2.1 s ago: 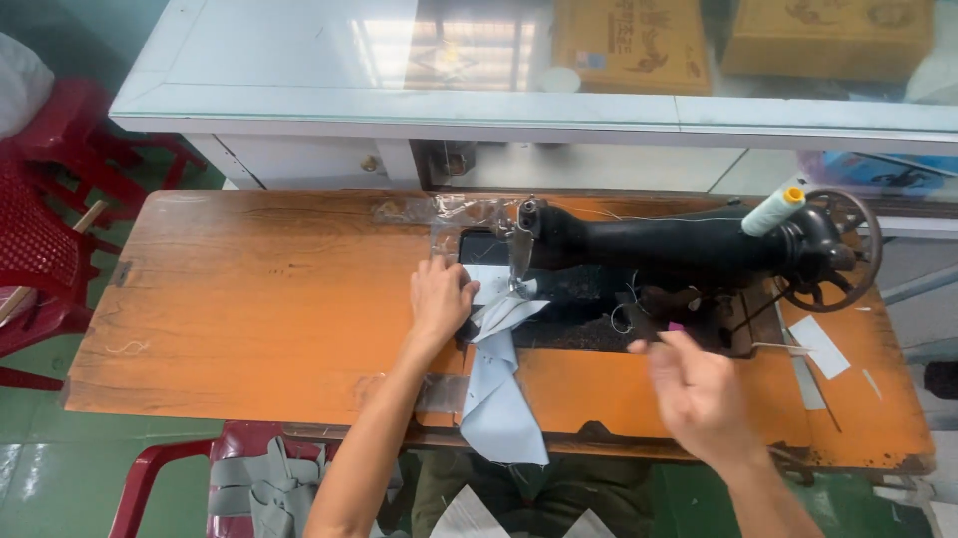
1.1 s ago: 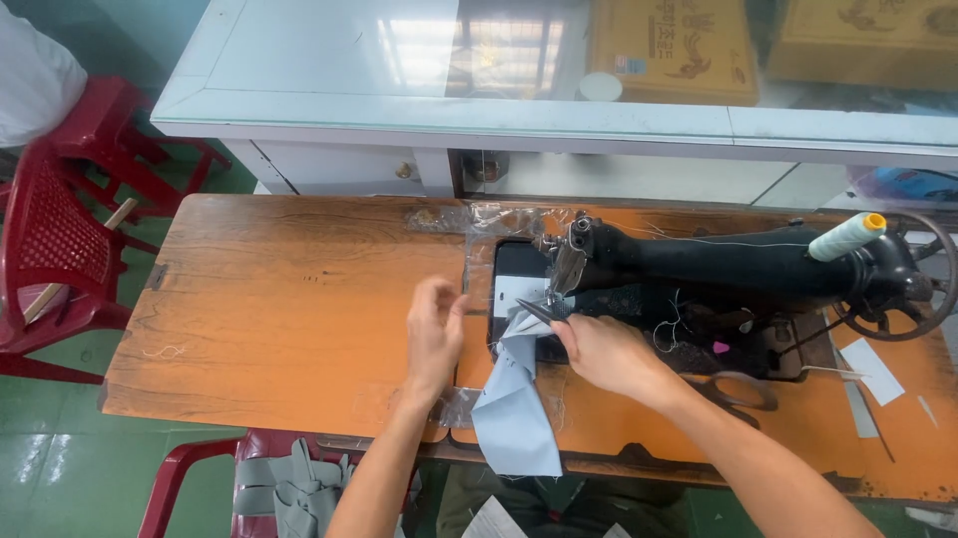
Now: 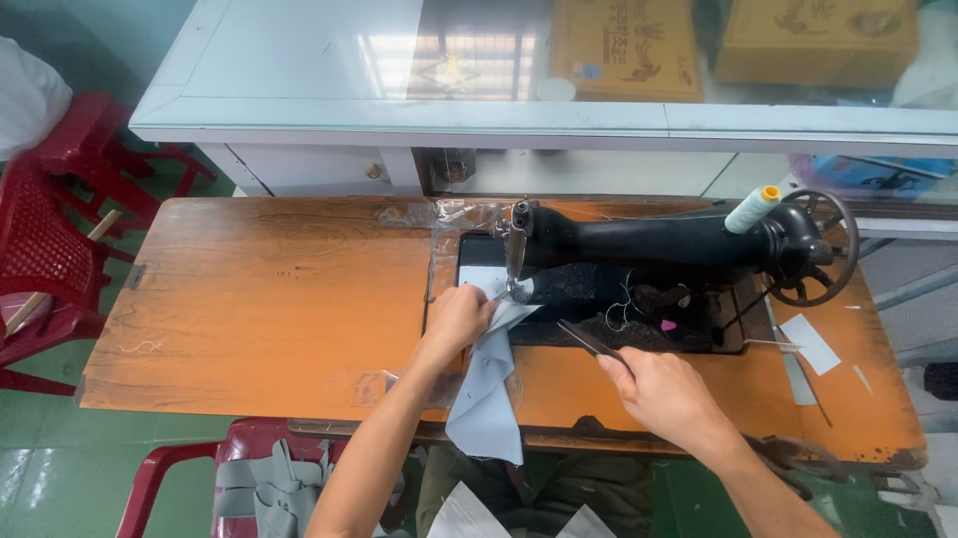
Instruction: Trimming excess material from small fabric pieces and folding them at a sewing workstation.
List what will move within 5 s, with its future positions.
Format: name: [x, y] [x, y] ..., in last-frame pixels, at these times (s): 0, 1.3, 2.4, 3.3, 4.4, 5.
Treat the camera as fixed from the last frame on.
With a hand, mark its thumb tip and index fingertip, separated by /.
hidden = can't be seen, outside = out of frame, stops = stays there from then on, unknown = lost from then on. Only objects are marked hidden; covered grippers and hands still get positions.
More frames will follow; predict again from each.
light blue fabric piece: [488, 377] [494, 374] [436, 406] [494, 408] [556, 475] [515, 414]
large dark tailor's scissors: [659, 383] [835, 340] [539, 405] [594, 394] [612, 435] [598, 428]
left hand: [494, 303]/[480, 325] [506, 303]/[484, 312] [427, 382]/[411, 393] [442, 375]/[446, 387] [524, 470]/[572, 448] [519, 430]/[507, 384]
right hand: [603, 361]/[629, 394] [824, 281]/[811, 305] [478, 381]/[498, 395] [538, 377]/[530, 379] [554, 440]/[566, 452] [537, 407]/[540, 429]

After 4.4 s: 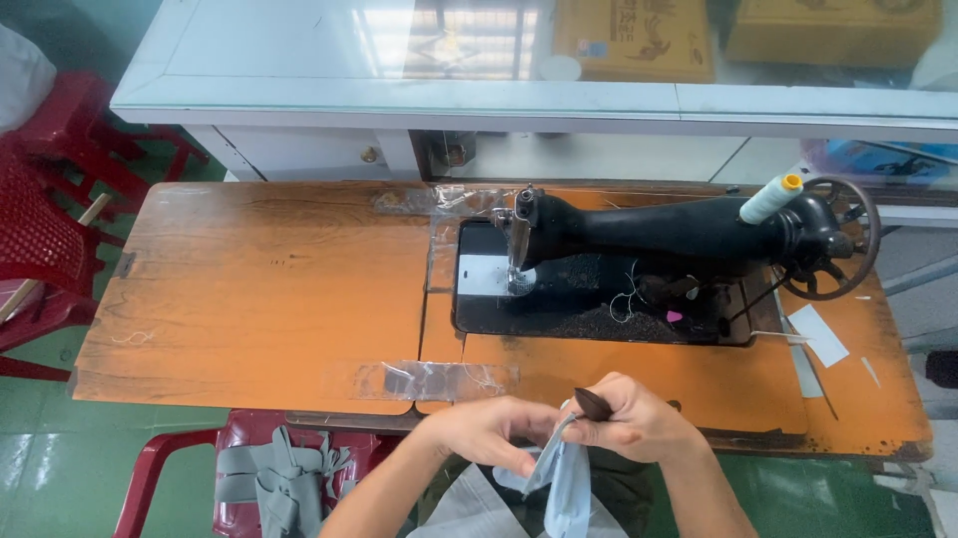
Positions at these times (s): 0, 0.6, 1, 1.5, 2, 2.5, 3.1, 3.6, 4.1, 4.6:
light blue fabric piece: [563, 471] [519, 408] [535, 400] [534, 378] [538, 378] [538, 377] [527, 383] [533, 393] [525, 397] [525, 407]
large dark tailor's scissors: [617, 426] [612, 414] [613, 398] [564, 418] [567, 419] [569, 418] [582, 411] [678, 380] [680, 352] [675, 350]
left hand: [530, 465]/[578, 441] [525, 424]/[512, 376] [496, 367]/[511, 353] [495, 374]/[505, 342] [501, 378]/[506, 342] [501, 376]/[506, 341] [490, 371]/[500, 343] [487, 342]/[502, 339] [493, 351]/[510, 357] [491, 352]/[518, 377]
right hand: [560, 434]/[573, 446] [543, 400]/[546, 422] [565, 369]/[560, 355] [527, 410]/[531, 411] [525, 408]/[538, 418] [525, 403]/[534, 411] [538, 397]/[544, 407] [630, 343]/[636, 339] [590, 340]/[602, 307] [535, 396]/[526, 388]

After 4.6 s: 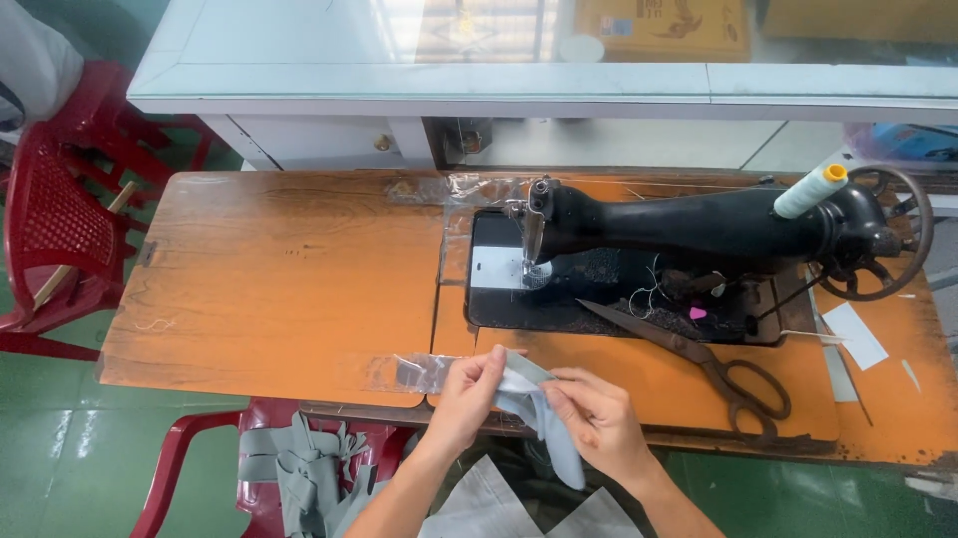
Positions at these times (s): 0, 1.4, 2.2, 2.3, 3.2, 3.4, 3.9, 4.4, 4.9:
light blue fabric piece: [539, 407] [533, 411] [532, 386] [529, 395] [421, 354] [447, 362] [461, 378] [465, 375] [476, 382]
large dark tailor's scissors: [695, 354] [695, 354] [695, 354] [695, 354] [686, 355] [679, 355] [565, 426] [559, 431] [564, 424]
left hand: [505, 349]/[533, 374] [529, 419]/[508, 439] [521, 408]/[524, 399] [510, 409]/[519, 398] [424, 369]/[428, 358] [454, 380]/[463, 374] [503, 418]/[507, 408] [482, 399]/[494, 384] [506, 419]/[518, 406]
right hand: [549, 395]/[540, 387] [549, 415]/[536, 410] [516, 489]/[562, 387] [486, 443]/[527, 396] [618, 329]/[629, 309] [638, 323]/[646, 319] [505, 404]/[544, 435] [533, 420]/[535, 386] [515, 401]/[515, 405]

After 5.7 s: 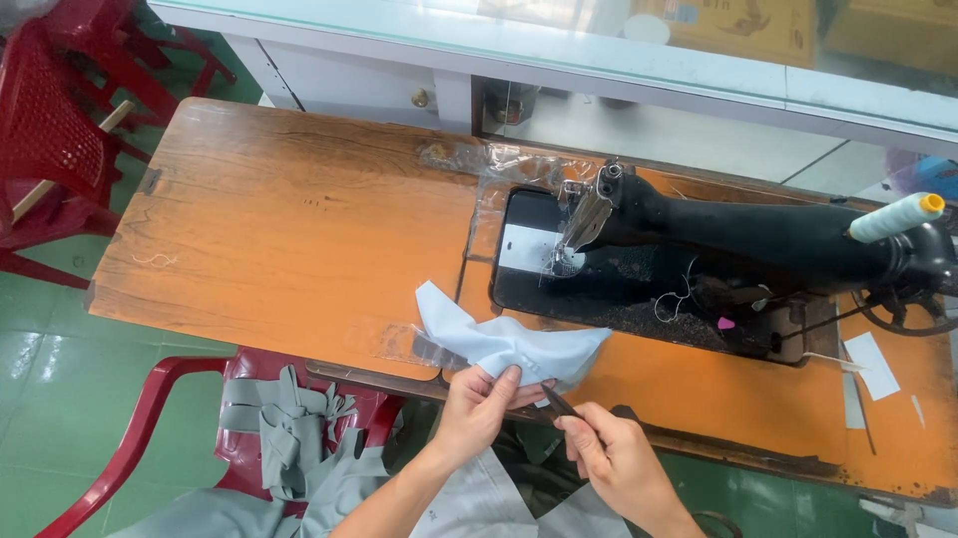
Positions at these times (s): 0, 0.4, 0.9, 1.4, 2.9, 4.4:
large dark tailor's scissors: [606, 439] [594, 425] [592, 424] [625, 436] [642, 447] [635, 440]
left hand: [519, 372]/[535, 357] [524, 378]/[541, 378] [526, 380]/[541, 381] [518, 366]/[527, 355] [524, 380]/[534, 369] [524, 370]/[539, 358]
right hand: [568, 419]/[560, 436] [553, 404]/[559, 433] [552, 403]/[558, 433] [574, 410]/[589, 424] [567, 414]/[596, 432] [575, 406]/[598, 427]

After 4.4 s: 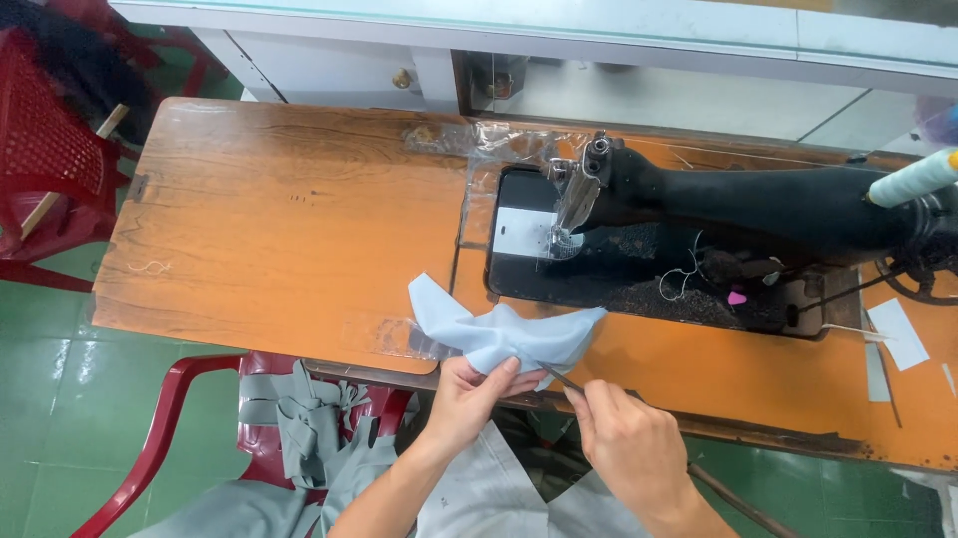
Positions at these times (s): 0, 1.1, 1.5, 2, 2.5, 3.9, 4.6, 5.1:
light blue fabric piece: [509, 335] [527, 326] [533, 333] [530, 332] [532, 333] [522, 348] stops
left hand: [517, 364]/[534, 349] [533, 356]/[552, 349] [536, 367]/[557, 363] [535, 371]/[553, 366] [536, 372]/[555, 364] [541, 385]/[547, 383] [545, 381]/[556, 371] [540, 371]/[549, 358]
right hand: [575, 395]/[599, 416] [576, 380]/[596, 398] [574, 389]/[596, 408] [573, 390]/[595, 409] [575, 390]/[598, 410] [574, 400]/[574, 387] [566, 392]/[572, 390] [589, 381]/[589, 374]

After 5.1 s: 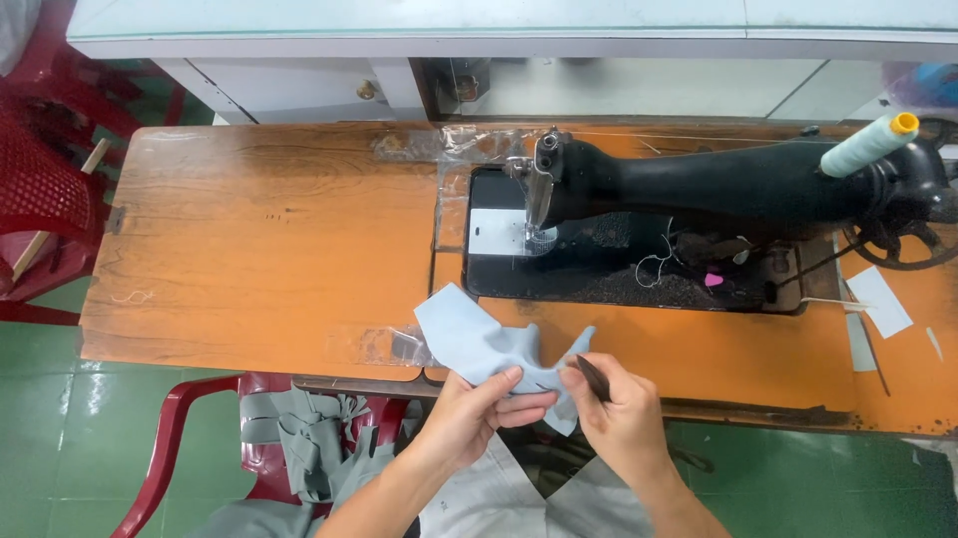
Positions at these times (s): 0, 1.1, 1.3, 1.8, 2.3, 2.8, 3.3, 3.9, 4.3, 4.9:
large dark tailor's scissors: [614, 403] [612, 421] [612, 420] [610, 414] [611, 414] [611, 414] [642, 419] [637, 412] [629, 400] [629, 398]
left hand: [518, 369]/[528, 355] [508, 349]/[516, 333] [508, 348]/[515, 332] [509, 347]/[515, 332] [510, 349]/[519, 332] [510, 349]/[515, 330] [513, 352]/[527, 361] [510, 349]/[527, 355] stops
right hand: [568, 376]/[569, 368] [556, 387]/[570, 392] [554, 384]/[570, 390] [554, 382]/[570, 390] [554, 380]/[574, 391] [554, 379]/[574, 390] [571, 397]/[589, 402] [564, 396]/[587, 400] [557, 382]/[580, 390] [556, 382]/[574, 384]

